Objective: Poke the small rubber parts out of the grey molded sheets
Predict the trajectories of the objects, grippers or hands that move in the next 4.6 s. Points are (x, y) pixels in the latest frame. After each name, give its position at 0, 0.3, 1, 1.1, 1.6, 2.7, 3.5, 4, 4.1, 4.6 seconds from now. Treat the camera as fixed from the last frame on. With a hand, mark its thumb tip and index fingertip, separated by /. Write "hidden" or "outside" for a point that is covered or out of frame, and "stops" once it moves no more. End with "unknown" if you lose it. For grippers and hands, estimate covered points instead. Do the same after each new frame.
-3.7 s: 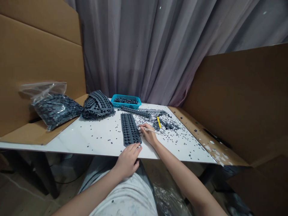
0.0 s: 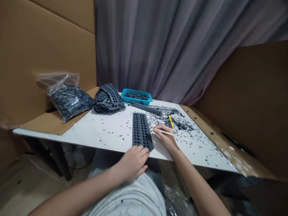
white flat poking stick: (165, 132) (166, 144) (163, 142) (164, 142) (163, 138) (162, 141) (163, 139) (164, 136) stops
left hand: (148, 167)/(150, 156) (146, 170)/(153, 161) (143, 160)/(149, 151) stops
right hand: (154, 130)/(154, 130) (150, 142)/(150, 142) (150, 140)/(149, 139) (149, 140)/(149, 140) (151, 134)/(150, 134) (151, 132)/(151, 133) (151, 133)/(150, 134) (149, 135)/(149, 135) (149, 135)/(149, 136) (152, 129)/(151, 130)

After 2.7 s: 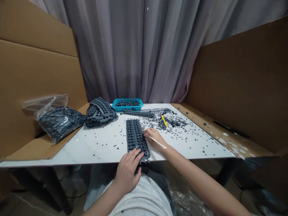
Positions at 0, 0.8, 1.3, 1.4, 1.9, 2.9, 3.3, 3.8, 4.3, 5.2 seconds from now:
white flat poking stick: (156, 142) (157, 139) (156, 136) (156, 136) (156, 135) (154, 134) (155, 134) (153, 137) (153, 134) (153, 138)

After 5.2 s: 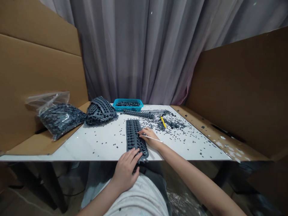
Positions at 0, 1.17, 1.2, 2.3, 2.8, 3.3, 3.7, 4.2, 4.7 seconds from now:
white flat poking stick: (152, 138) (153, 133) (153, 133) (148, 132) (154, 127) (152, 129) (155, 128) (148, 130) (150, 132)
right hand: (140, 135)/(139, 136) (143, 132)/(143, 133) (143, 132)/(143, 132) (140, 132)/(140, 133) (143, 127)/(143, 128) (141, 129)/(142, 130) (145, 126)/(145, 127) (138, 130)/(139, 131) (142, 128)/(141, 128)

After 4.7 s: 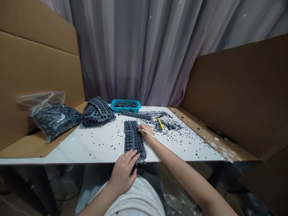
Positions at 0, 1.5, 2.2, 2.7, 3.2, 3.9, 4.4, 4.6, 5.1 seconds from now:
white flat poking stick: (148, 133) (149, 128) (150, 128) (145, 129) (149, 125) (147, 126) (149, 125) (146, 126) (144, 127)
right hand: (139, 129)/(139, 130) (138, 129)/(139, 130) (138, 127)/(138, 128) (136, 129)/(136, 130) (142, 123)/(141, 124) (138, 127)/(138, 128) (142, 123)/(142, 125) (137, 126)/(138, 126) (136, 127)/(136, 128)

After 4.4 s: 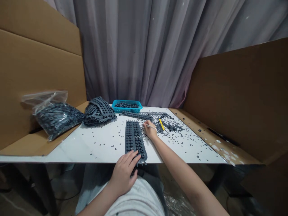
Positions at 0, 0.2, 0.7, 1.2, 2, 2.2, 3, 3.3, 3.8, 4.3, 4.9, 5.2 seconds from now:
grey molded rubber sheet: (134, 140) (134, 140) (134, 140) (135, 140) (135, 139) (141, 138) (164, 114) (154, 121) (129, 154) (128, 156) (128, 147) (128, 150)
white flat poking stick: (150, 126) (147, 127) (146, 128) (153, 127) (141, 166) (144, 166) (186, 114) (179, 119) (152, 193) (153, 131) (150, 133) (150, 136)
left hand: (133, 169)/(141, 156) (134, 169)/(141, 156) (134, 169)/(141, 156) (134, 171)/(142, 158) (131, 134)/(132, 132) (142, 134)/(141, 134) (161, 118)/(159, 120) (154, 116)/(147, 117) (120, 137)/(125, 134) (125, 136)/(119, 136) (128, 125)/(130, 127) (130, 130)/(131, 127)
right hand: (143, 124)/(143, 125) (139, 126)/(139, 127) (137, 128)/(137, 129) (147, 122)/(146, 123) (132, 164)/(135, 155) (139, 155)/(141, 154) (184, 109)/(191, 110) (177, 113)/(183, 114) (137, 184)/(142, 181) (139, 128)/(139, 132) (139, 127)/(141, 127) (137, 132)/(138, 133)

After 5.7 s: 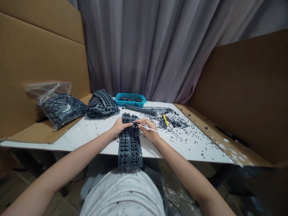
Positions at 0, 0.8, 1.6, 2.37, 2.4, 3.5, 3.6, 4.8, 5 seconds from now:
white flat poking stick: (153, 130) (151, 136) (154, 128) (155, 125) (155, 125) (155, 125) (159, 123) (152, 128) (153, 132)
right hand: (139, 126)/(140, 127) (139, 127)/(138, 128) (141, 124)/(141, 125) (142, 123)/(144, 124) (142, 123)/(144, 125) (146, 118)/(146, 120) (151, 116)/(151, 118) (139, 125)/(139, 125) (139, 126)/(138, 125)

